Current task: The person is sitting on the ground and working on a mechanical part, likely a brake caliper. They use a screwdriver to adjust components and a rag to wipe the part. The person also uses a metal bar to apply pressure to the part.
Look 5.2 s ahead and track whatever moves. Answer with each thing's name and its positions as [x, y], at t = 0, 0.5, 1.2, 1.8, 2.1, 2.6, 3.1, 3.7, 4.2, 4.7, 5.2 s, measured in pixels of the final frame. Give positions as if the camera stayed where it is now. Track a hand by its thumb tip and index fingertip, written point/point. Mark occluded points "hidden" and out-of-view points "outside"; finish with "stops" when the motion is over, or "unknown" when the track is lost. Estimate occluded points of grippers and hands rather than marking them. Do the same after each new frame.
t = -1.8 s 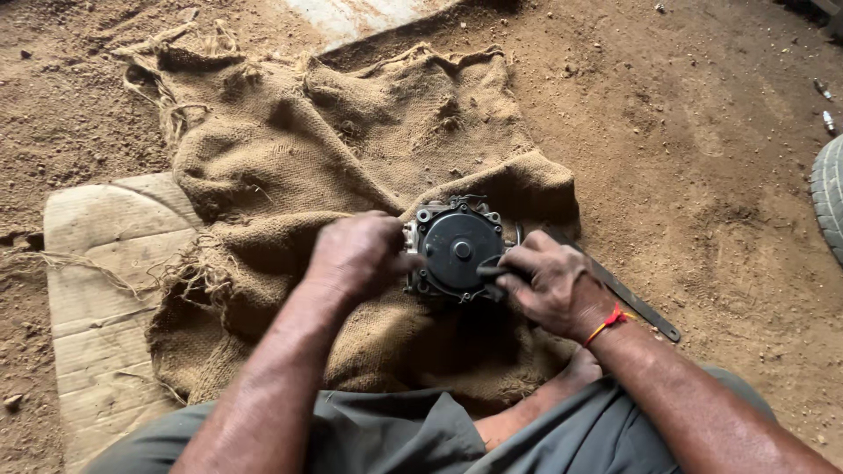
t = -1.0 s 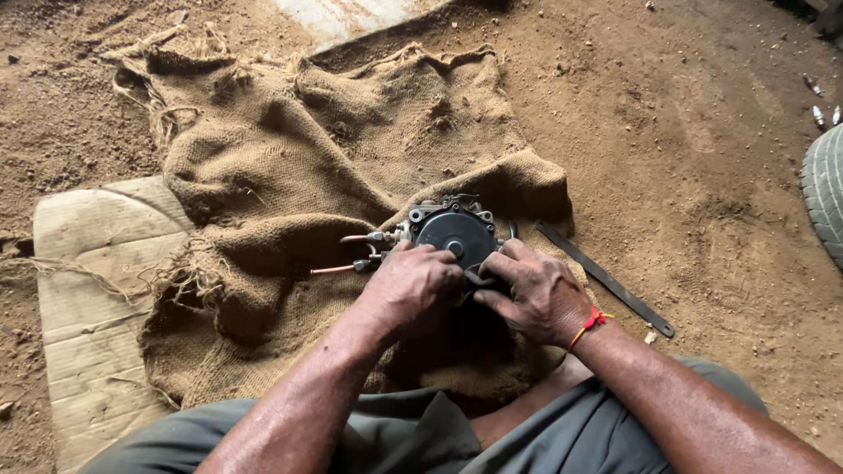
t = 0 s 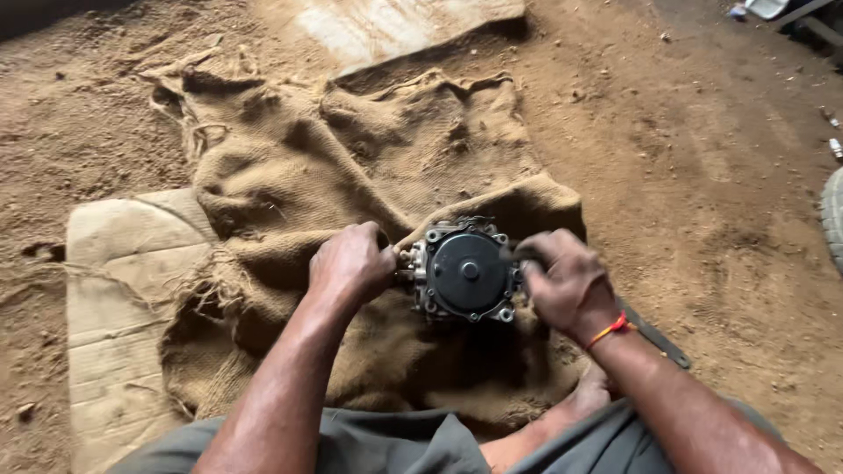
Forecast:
round metal mechanical part with copper tubes: [465, 270] [476, 272] [483, 265] [460, 266] [450, 284] [434, 307] [441, 309] [443, 287] [434, 294] [433, 289] [438, 280]
dark cloth rag: [523, 263] [543, 323] [546, 319] [509, 338] [515, 342] [528, 309] [509, 358] [516, 283] [453, 298] [447, 273] [469, 273]
left hand: [388, 254]/[374, 254] [395, 254]/[369, 264] [397, 227]/[395, 238] [373, 214]/[350, 207] [363, 207]/[371, 233] [397, 231]/[354, 236] [405, 227]/[371, 231] [386, 225]/[373, 238] [391, 225]/[372, 241] [387, 224]/[371, 241] [386, 219]/[375, 241]
right hand: [520, 270]/[513, 258] [515, 261]/[522, 260] [548, 234]/[506, 257] [504, 294]/[512, 257] [510, 310]/[513, 273] [542, 277]/[535, 236] [503, 324]/[482, 305] [534, 258]/[533, 222] [456, 278]/[422, 261] [465, 260]/[436, 246] [479, 261]/[454, 247]

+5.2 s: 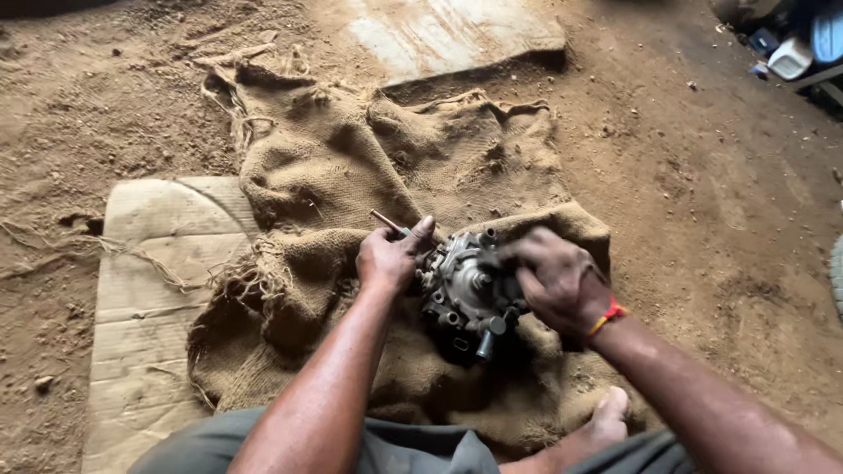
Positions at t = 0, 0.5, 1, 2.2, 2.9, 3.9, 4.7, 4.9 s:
round metal mechanical part with copper tubes: [472, 288] [468, 283] [489, 287] stops
dark cloth rag: [510, 283] [448, 292] [552, 266] [533, 349] [530, 343] [482, 331] [558, 282] [552, 267]
left hand: [429, 223]/[412, 244] [428, 222]/[411, 241] [450, 221]/[423, 237] [459, 338]/[480, 237] [453, 347]/[476, 244] [445, 292]/[495, 234] [448, 312]/[488, 234] [459, 333]/[469, 227]
right hand: [521, 273]/[497, 257] [476, 318]/[471, 309] [570, 258]/[555, 240] [516, 293]/[520, 286] [535, 324]/[517, 319] [491, 336]/[499, 328] [559, 261]/[548, 254] [551, 241]/[541, 229]

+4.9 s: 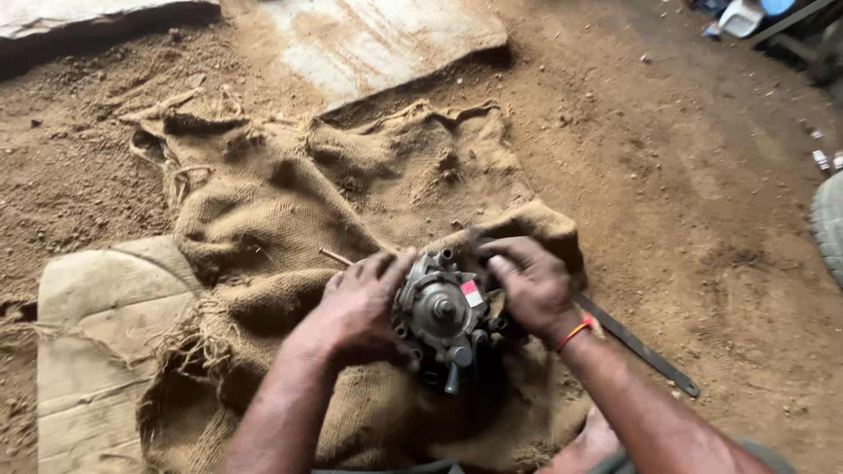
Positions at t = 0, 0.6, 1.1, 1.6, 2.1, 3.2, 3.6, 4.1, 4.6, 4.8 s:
round metal mechanical part with copper tubes: [440, 313] [435, 310] [431, 314] [432, 320] [425, 320] [426, 321] [422, 316] [428, 314] stops
dark cloth rag: [498, 283] [475, 241] [459, 288] [470, 300] [468, 286] [417, 303] [459, 282] [432, 265] [407, 285] [475, 292]
left hand: [410, 369]/[410, 252] [426, 343]/[388, 235] [424, 340]/[384, 239] [423, 342]/[384, 239] [417, 338]/[381, 244] [417, 346]/[380, 243] [414, 333]/[380, 239] [419, 341]/[383, 237] stops
right hand: [492, 257]/[481, 244] [480, 241]/[475, 230] [417, 257]/[418, 248] [420, 227]/[431, 229] [407, 272]/[416, 269] [425, 275]/[411, 268] [388, 319]/[397, 271] [430, 256]/[415, 246] [425, 287]/[427, 278] [477, 320]/[473, 311]

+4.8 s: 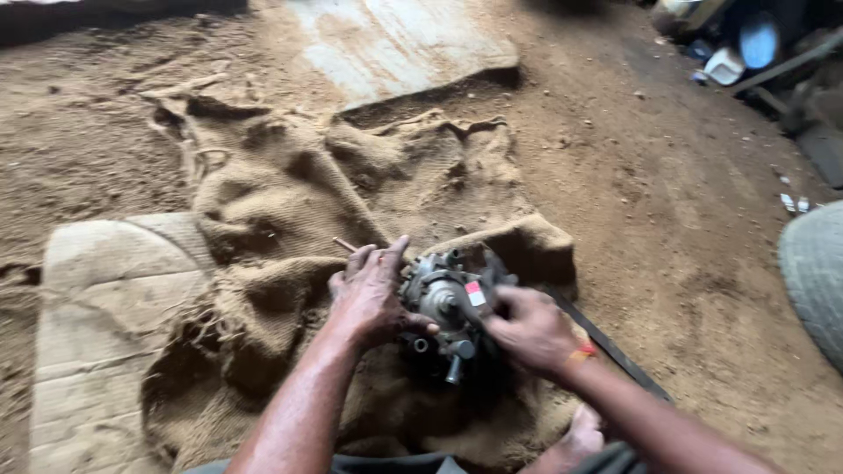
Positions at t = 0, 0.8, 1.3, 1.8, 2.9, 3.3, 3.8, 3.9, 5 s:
dark cloth rag: [498, 290] [477, 374] stops
flat metal hacksaw blade: [609, 346] [553, 294] [560, 299] [572, 308] hidden hidden hidden hidden [577, 353]
right hand: [488, 320]/[483, 312] [554, 311]/[568, 299] [508, 253]/[504, 235] [456, 286]/[455, 278] [443, 286]/[446, 274] [439, 288]/[442, 277] [442, 278]/[444, 264] [437, 277]/[441, 262] [454, 281]/[456, 267]

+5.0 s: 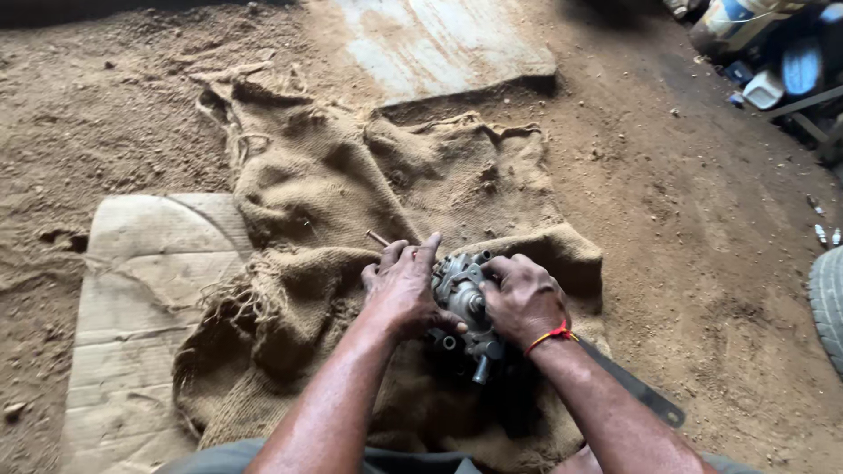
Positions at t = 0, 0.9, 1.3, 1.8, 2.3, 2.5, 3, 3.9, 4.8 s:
flat metal hacksaw blade: [606, 366] [599, 353] [594, 341] [599, 342] [591, 344] [597, 340] [602, 339] [600, 347] [643, 342]
right hand: [482, 283]/[484, 270] [473, 280]/[474, 263] [477, 282]/[477, 263] [475, 277]/[477, 262] [478, 279]/[485, 267] [482, 277]/[482, 262] [480, 279]/[482, 266] [478, 281]/[483, 266] [520, 301]/[517, 287]

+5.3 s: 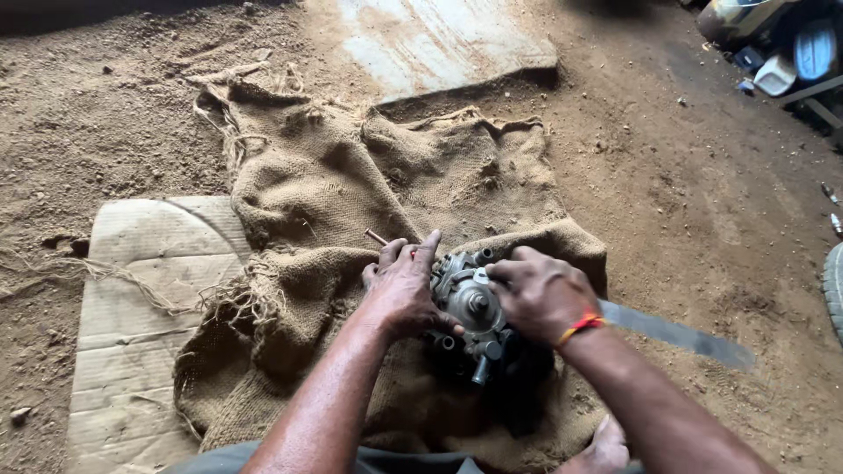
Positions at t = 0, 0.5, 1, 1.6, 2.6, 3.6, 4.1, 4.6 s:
flat metal hacksaw blade: [628, 319] [628, 302] [607, 333] [614, 316] [638, 353] [636, 372] [644, 366] [617, 311]
right hand: [487, 287]/[490, 277] [494, 288]/[490, 275] [489, 285]/[496, 278] [490, 294]/[493, 287] [510, 304]/[499, 290] [483, 292]/[487, 281] [474, 275]/[469, 265] [487, 251]/[483, 237]

